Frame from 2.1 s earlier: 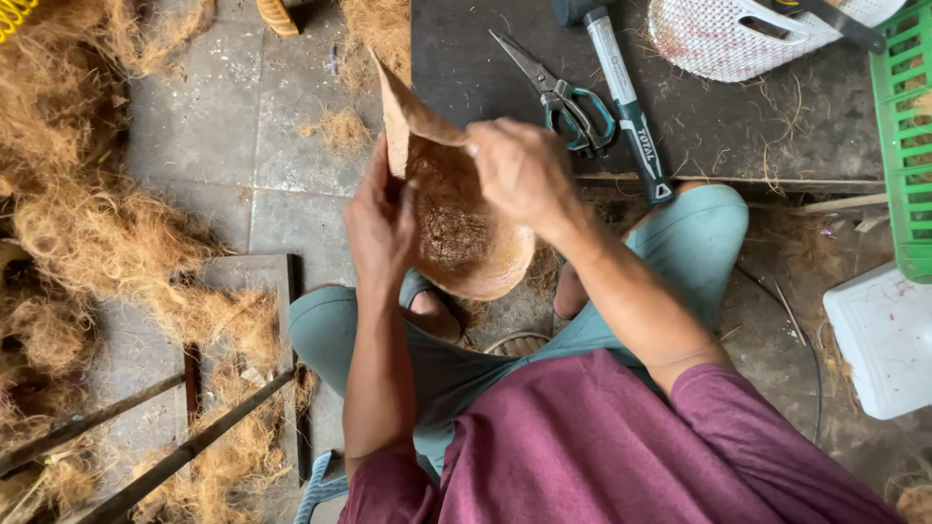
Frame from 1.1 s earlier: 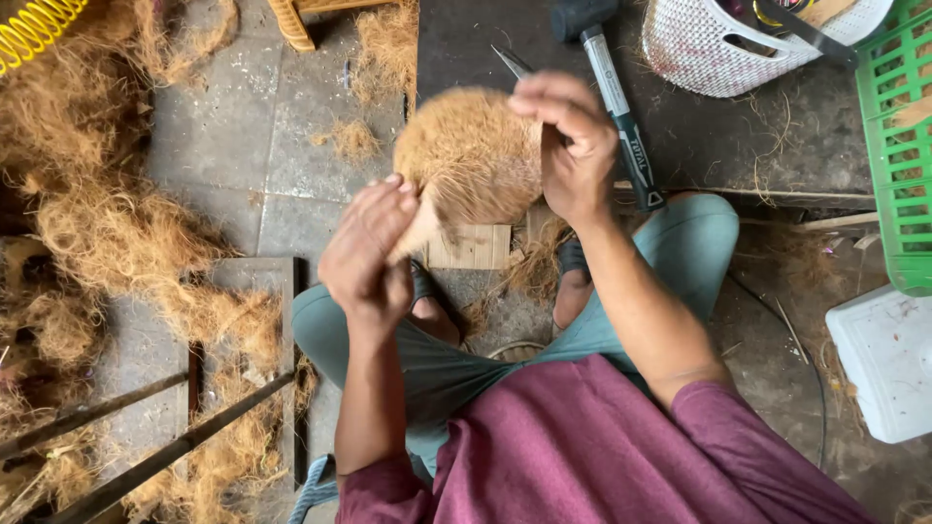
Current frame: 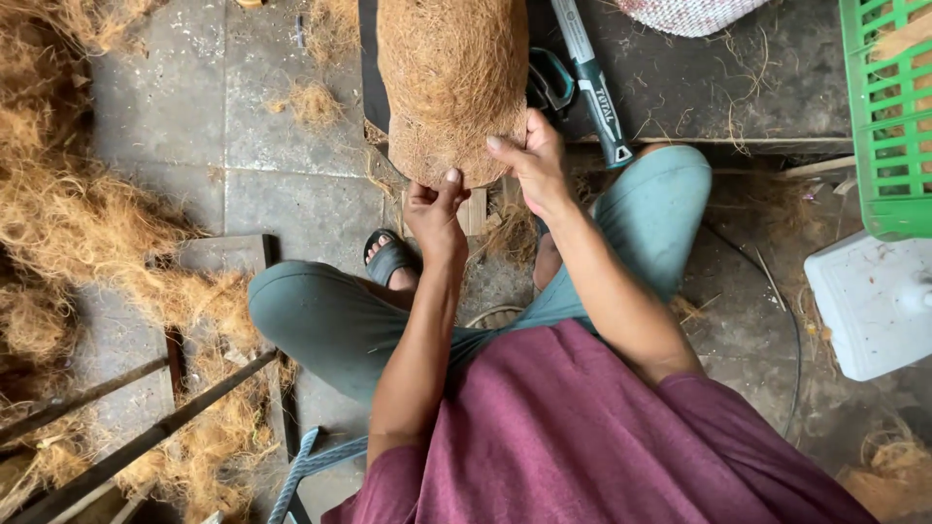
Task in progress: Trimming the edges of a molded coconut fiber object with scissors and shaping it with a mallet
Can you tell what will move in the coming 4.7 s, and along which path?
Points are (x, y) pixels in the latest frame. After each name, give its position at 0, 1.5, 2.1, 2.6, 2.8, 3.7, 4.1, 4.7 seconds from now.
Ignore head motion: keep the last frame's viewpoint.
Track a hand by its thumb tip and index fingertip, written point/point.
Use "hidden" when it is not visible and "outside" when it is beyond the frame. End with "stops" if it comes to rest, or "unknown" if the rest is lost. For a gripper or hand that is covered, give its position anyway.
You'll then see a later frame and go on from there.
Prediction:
molded coconut fiber cap: (451, 80) (413, 49) (389, 56) (378, 63) (393, 68) (384, 46) (401, 61) (393, 62)
small tuft of coconut fiber: hidden hidden hidden hidden (603, 43) (631, 53) stops
left hand: (455, 173)/(442, 179) (392, 70)/(330, 7) (346, 122)/(340, 69) (337, 135)/(360, 91) (348, 128)/(391, 97) (349, 137)/(325, 112) (373, 142)/(355, 117) (418, 148)/(397, 147)
right hand: (484, 135)/(500, 110) (475, 142)/(482, 107) (483, 14)/outside outside (620, 29)/outside (463, 102)/(461, 74) (468, 117)/(469, 88) (451, 137)/(457, 113)

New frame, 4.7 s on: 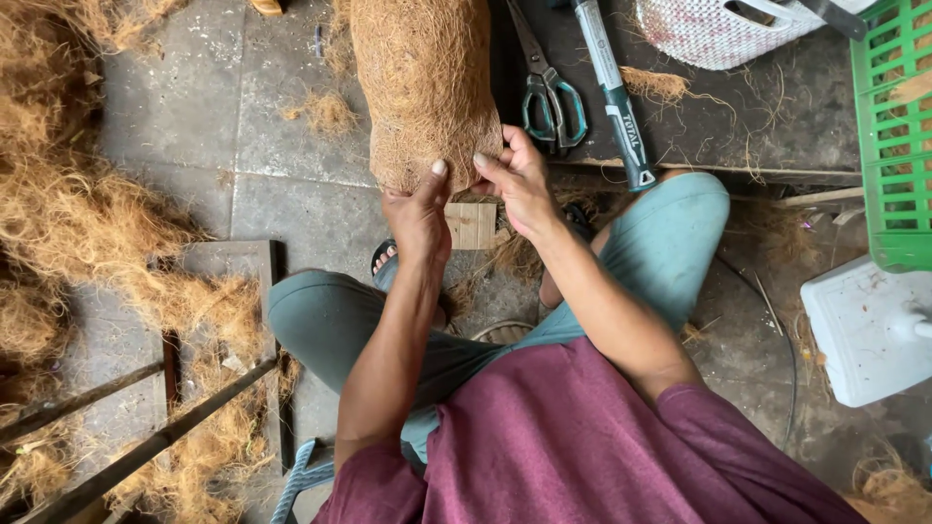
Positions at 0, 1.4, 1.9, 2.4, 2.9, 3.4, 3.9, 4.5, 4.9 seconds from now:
molded coconut fiber cap: (428, 80) (430, 103) (453, 96) (435, 91) (437, 84) (461, 99) (448, 91) (470, 108) (482, 184)
left hand: (447, 164)/(425, 162) (411, 209)/(424, 141) (354, 188)/(386, 137) (337, 175)/(376, 134) (279, 194)/(366, 122) (235, 167)/(276, 125) (370, 153)/(352, 137) (382, 194)/(397, 152) (366, 197)/(420, 149)
right hand: (479, 155)/(486, 132) (452, 149)/(458, 103) (538, 118)/(560, 27) (509, 128)/(536, 28) (548, 54)/(547, 2) (562, 24)/(565, 10) (549, 67)/outside (535, 87)/(540, 18) (510, 114)/(496, 80)

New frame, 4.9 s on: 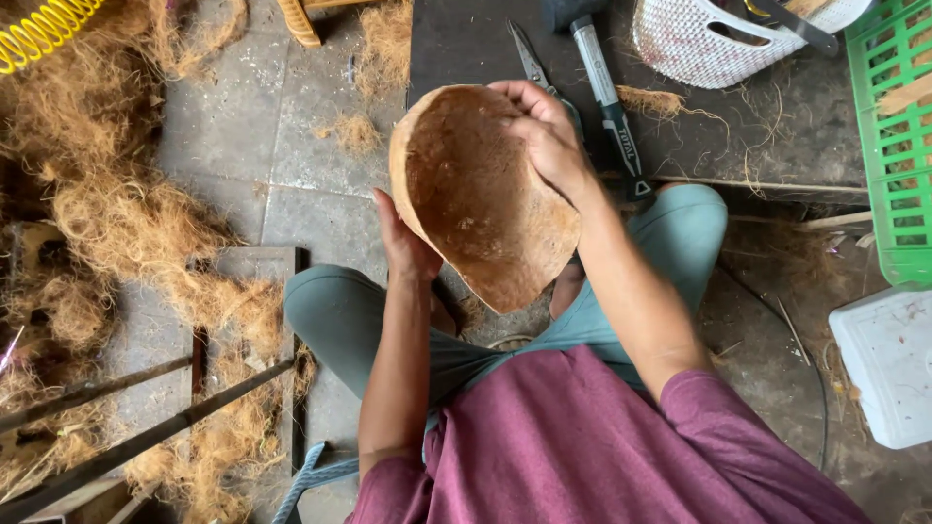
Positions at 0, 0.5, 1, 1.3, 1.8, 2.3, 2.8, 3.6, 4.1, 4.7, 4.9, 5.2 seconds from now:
molded coconut fiber cap: (478, 189) (419, 189) (385, 184) (353, 182) (465, 128) (423, 154) (414, 140) (398, 143) (399, 136) (442, 114) stops
left hand: (370, 197)/(424, 158) (359, 221)/(357, 169) (400, 253)/(307, 189) (398, 295)/(272, 209) (381, 198)/(439, 155) (380, 194)/(418, 157) (366, 182)/(406, 146) (356, 188)/(384, 139) (372, 179)/(402, 141) (386, 145)/(371, 115) (388, 121)/(379, 110) (384, 114)/(378, 109)
right hand: (504, 126)/(490, 96) (488, 149)/(474, 120) (399, 228)/(380, 171) (432, 230)/(417, 237) (500, 199)/(509, 219) (520, 225)/(506, 208) (517, 147)/(504, 113) (518, 139)/(480, 107) (483, 97)/(455, 65) (503, 68)/(518, 98) (500, 76)/(523, 104) (510, 77)/(527, 106)

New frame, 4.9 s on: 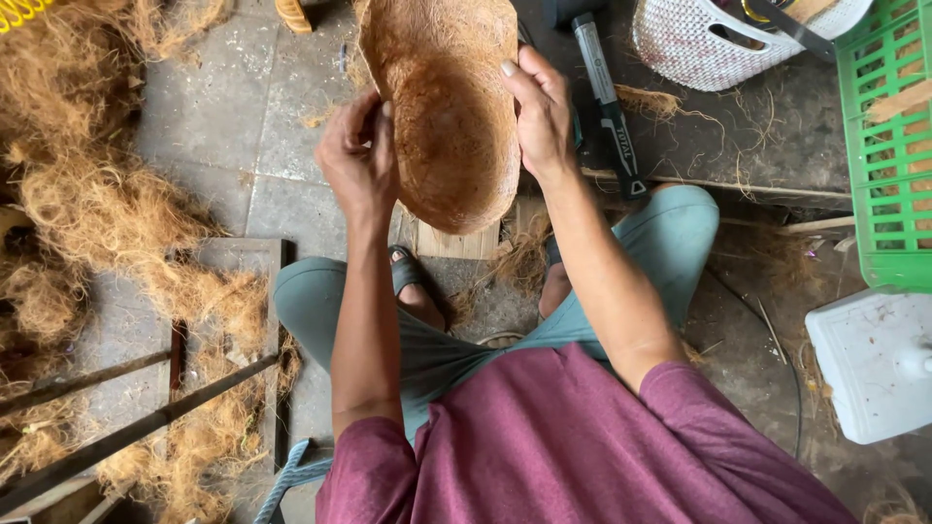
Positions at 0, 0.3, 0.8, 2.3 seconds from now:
molded coconut fiber cap: (444, 105) (445, 109) (449, 104) (309, 105)
left hand: (388, 108)/(380, 97) (384, 102)/(378, 96) (394, 130)/(390, 88) (307, 171)/(281, 108)
right hand: (504, 68)/(527, 96) (515, 68)/(531, 99) (539, 62)/(526, 40) (471, 175)/(458, 197)

